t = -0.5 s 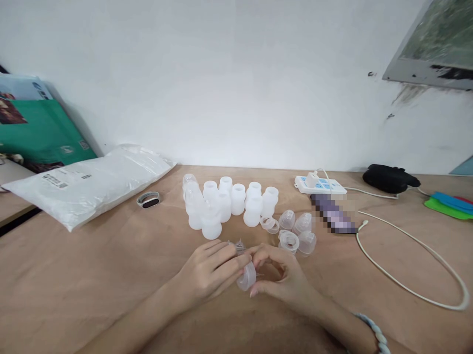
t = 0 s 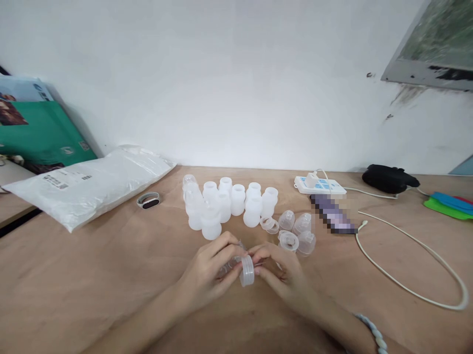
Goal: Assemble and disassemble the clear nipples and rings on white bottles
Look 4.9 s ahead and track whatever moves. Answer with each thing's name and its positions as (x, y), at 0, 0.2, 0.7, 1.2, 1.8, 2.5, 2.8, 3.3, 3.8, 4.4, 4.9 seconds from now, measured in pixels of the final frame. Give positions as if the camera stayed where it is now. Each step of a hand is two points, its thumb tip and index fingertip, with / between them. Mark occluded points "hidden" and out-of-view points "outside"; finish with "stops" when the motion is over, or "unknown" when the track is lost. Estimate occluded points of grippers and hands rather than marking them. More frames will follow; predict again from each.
clear screw ring: (248, 270) (248, 266) (242, 263) (251, 268) (263, 251) (271, 241) (260, 251) (258, 260) (258, 262) (260, 266) (259, 262)
clear pointed nipple: (249, 268) (253, 264) (252, 261) (260, 269) (274, 254) (281, 243) (269, 249) (266, 256) (268, 259) stops
white plastic bottle: (211, 192) (211, 192) (211, 192) (211, 192) (210, 191) (228, 270) (228, 272) (232, 269) (231, 269) (236, 270) (237, 267)
left hand: (238, 259)/(248, 262) (252, 277)/(260, 253) (251, 276)/(247, 255) (264, 300)/(246, 251) (206, 187)/(208, 188) (253, 230)/(255, 235) (256, 260)/(245, 241) (259, 296)/(244, 255) (260, 291)/(242, 253) (262, 295)/(252, 262) (265, 289)/(252, 256)
right hand: (253, 266)/(251, 269) (257, 262)/(255, 266) (265, 257)/(261, 265) (252, 279)/(247, 258) (262, 264)/(263, 241) (269, 252)/(269, 226) (264, 263)/(257, 239) (256, 278)/(251, 247) (255, 279)/(252, 253) (262, 252)/(253, 243) (254, 279)/(251, 250)

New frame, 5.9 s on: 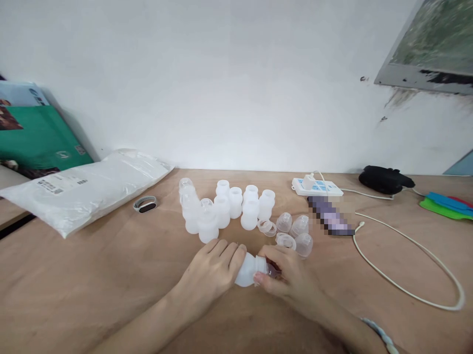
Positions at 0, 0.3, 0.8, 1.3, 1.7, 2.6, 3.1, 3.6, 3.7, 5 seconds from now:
clear screw ring: (261, 268) (255, 262) (254, 261) (244, 239) (247, 251) (197, 135) hidden hidden hidden hidden
clear pointed nipple: (271, 269) (266, 261) (265, 261) (254, 236) (259, 249) (196, 121) hidden hidden hidden hidden
white plastic bottle: (238, 268) (232, 260) (230, 259) (221, 244) (225, 254) (197, 161) (205, 193) (209, 196) stops
clear dome cap: (301, 224) (300, 224) (299, 224) (279, 229) (261, 248) (196, 118) (202, 169) (207, 184) stops
left hand: (234, 257)/(244, 254) (230, 250)/(238, 245) (226, 250)/(236, 245) (221, 243)/(226, 235) (228, 250)/(232, 244) (204, 144)/(208, 139) (208, 183)/(205, 174) (210, 198)/(209, 187) (209, 195)/(210, 183) (222, 248)/(235, 247)
right hand: (247, 273)/(265, 281) (288, 226)/(282, 224) (294, 216)/(289, 218) (293, 231)/(289, 219) (277, 251)/(269, 238) (292, 237)/(286, 220) (286, 237)/(282, 225) (286, 234)/(283, 224) (289, 231)/(285, 222) (281, 238)/(280, 236)

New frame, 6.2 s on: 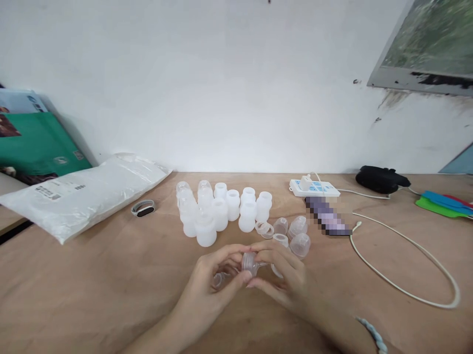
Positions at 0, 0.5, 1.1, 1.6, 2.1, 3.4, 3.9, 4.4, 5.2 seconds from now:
clear screw ring: (249, 264) (244, 264) (242, 273) (235, 269) (235, 262) (267, 234) (270, 232) (254, 256) (259, 261)
clear pointed nipple: (258, 265) (250, 264) (252, 271) (247, 266) (247, 259) (278, 236) (280, 233) (263, 251) (267, 258)
white plastic bottle: (220, 214) (220, 214) (220, 214) (220, 214) (220, 214) (222, 205) (237, 262) (221, 285) (235, 269)
left hand: (249, 271)/(255, 257) (248, 270)/(249, 255) (251, 288)/(240, 266) (242, 283)/(234, 263) (240, 272)/(237, 253) (221, 216)/(225, 206) (252, 237)/(255, 241) (250, 255)/(248, 250) (262, 286)/(246, 254)
right hand: (251, 282)/(251, 266) (260, 263)/(249, 264) (259, 268)/(257, 278) (268, 254)/(263, 252) (330, 202)/(332, 203) (269, 238)/(269, 226) (274, 237)/(270, 221) (262, 267)/(253, 247) (258, 247)/(251, 240)

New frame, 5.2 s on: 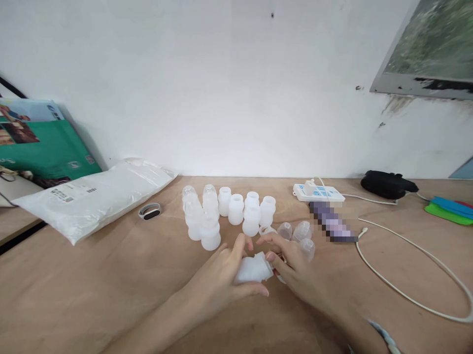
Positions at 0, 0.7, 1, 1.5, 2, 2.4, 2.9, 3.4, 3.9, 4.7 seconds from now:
clear screw ring: (264, 265) (260, 265) (265, 269) (260, 263) (255, 254) (254, 254) (249, 243) (256, 249) (268, 229) hidden
clear pointed nipple: (272, 263) (271, 264) (274, 271) (270, 264) (265, 254) (264, 253) (260, 240) (266, 246) (276, 222) hidden
white plastic bottle: (240, 273) (240, 272) (243, 269) (238, 265) (234, 255) (232, 255) (229, 249) (235, 255) (246, 248) (209, 214)
clear dome cap: (302, 231) (302, 231) (302, 231) (302, 231) (301, 230) (301, 229) (268, 240) (266, 246) (275, 224) (208, 195)
left hand: (267, 291)/(251, 258) (250, 286)/(247, 265) (243, 257)/(250, 256) (246, 272)/(245, 256) (238, 265)/(239, 249) (238, 263)/(240, 247) (240, 253)/(236, 243) (244, 258)/(241, 247) (251, 259)/(239, 226) (245, 294)/(257, 293)
right hand: (263, 251)/(256, 244) (259, 272)/(259, 261) (258, 248)/(268, 274) (254, 278)/(254, 257) (288, 227)/(280, 223) (296, 224)/(287, 220) (279, 241)/(272, 227) (270, 251)/(264, 236) (274, 226)/(266, 214) (215, 199)/(215, 192)

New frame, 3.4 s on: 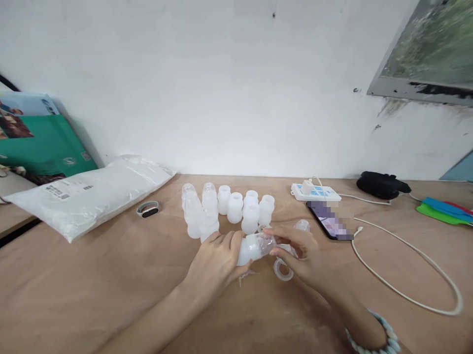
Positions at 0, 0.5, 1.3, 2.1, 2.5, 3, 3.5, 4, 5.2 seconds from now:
clear screw ring: (256, 246) (269, 226) hidden hidden hidden hidden hidden hidden hidden
clear pointed nipple: (265, 243) (276, 219) hidden hidden hidden hidden hidden hidden hidden
white plastic bottle: (235, 252) (248, 244) (210, 211) stops
clear dome cap: (266, 243) (276, 221) (209, 193) (212, 196) stops
clear screw ring: hidden hidden hidden (266, 232) (266, 236) (252, 256) (247, 251) (246, 255) (254, 259)
clear pointed nipple: hidden hidden hidden hidden (237, 261) (238, 244) (242, 249) (250, 256) (264, 256)
left hand: (243, 255)/(241, 244) (251, 255)/(240, 223) (245, 290)/(257, 288) (238, 256)/(247, 259) (239, 266)/(241, 267) (243, 246)/(239, 252) (251, 256)/(247, 261) (255, 272)/(247, 250) (255, 261)/(254, 251)
right hand: (270, 247)/(264, 234) (275, 223)/(267, 211) (216, 197)/(216, 189) (272, 231)/(269, 235) (273, 240)/(270, 242) (253, 269)/(253, 247) (253, 257)/(247, 246) (257, 253)/(256, 258) (253, 280)/(246, 245)

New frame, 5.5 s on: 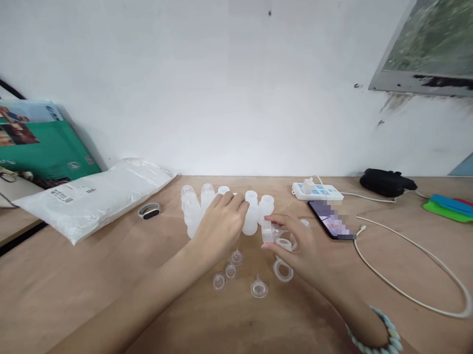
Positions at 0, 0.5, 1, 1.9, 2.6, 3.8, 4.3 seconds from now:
clear screw ring: (267, 232) (269, 226) (267, 234) (260, 253) (266, 239) (269, 238) (271, 241)
clear pointed nipple: (277, 233) (279, 227) (277, 232) (270, 250) (275, 240) (278, 236) (281, 239)
white plastic bottle: (250, 220) (256, 238) (243, 258) (233, 268) (240, 241) (242, 243) (248, 250)
left hand: (240, 214)/(246, 214) (256, 230)/(259, 235) (265, 240)/(254, 217) (257, 256)/(243, 237) (234, 225)/(235, 236) (241, 244)/(236, 234) (251, 260)/(249, 241)
right hand: (263, 241)/(265, 221) (267, 232)/(267, 215) (266, 248)/(263, 221) (255, 271)/(251, 245) (256, 251)/(256, 229) (266, 243)/(265, 232) (280, 220)/(279, 253)

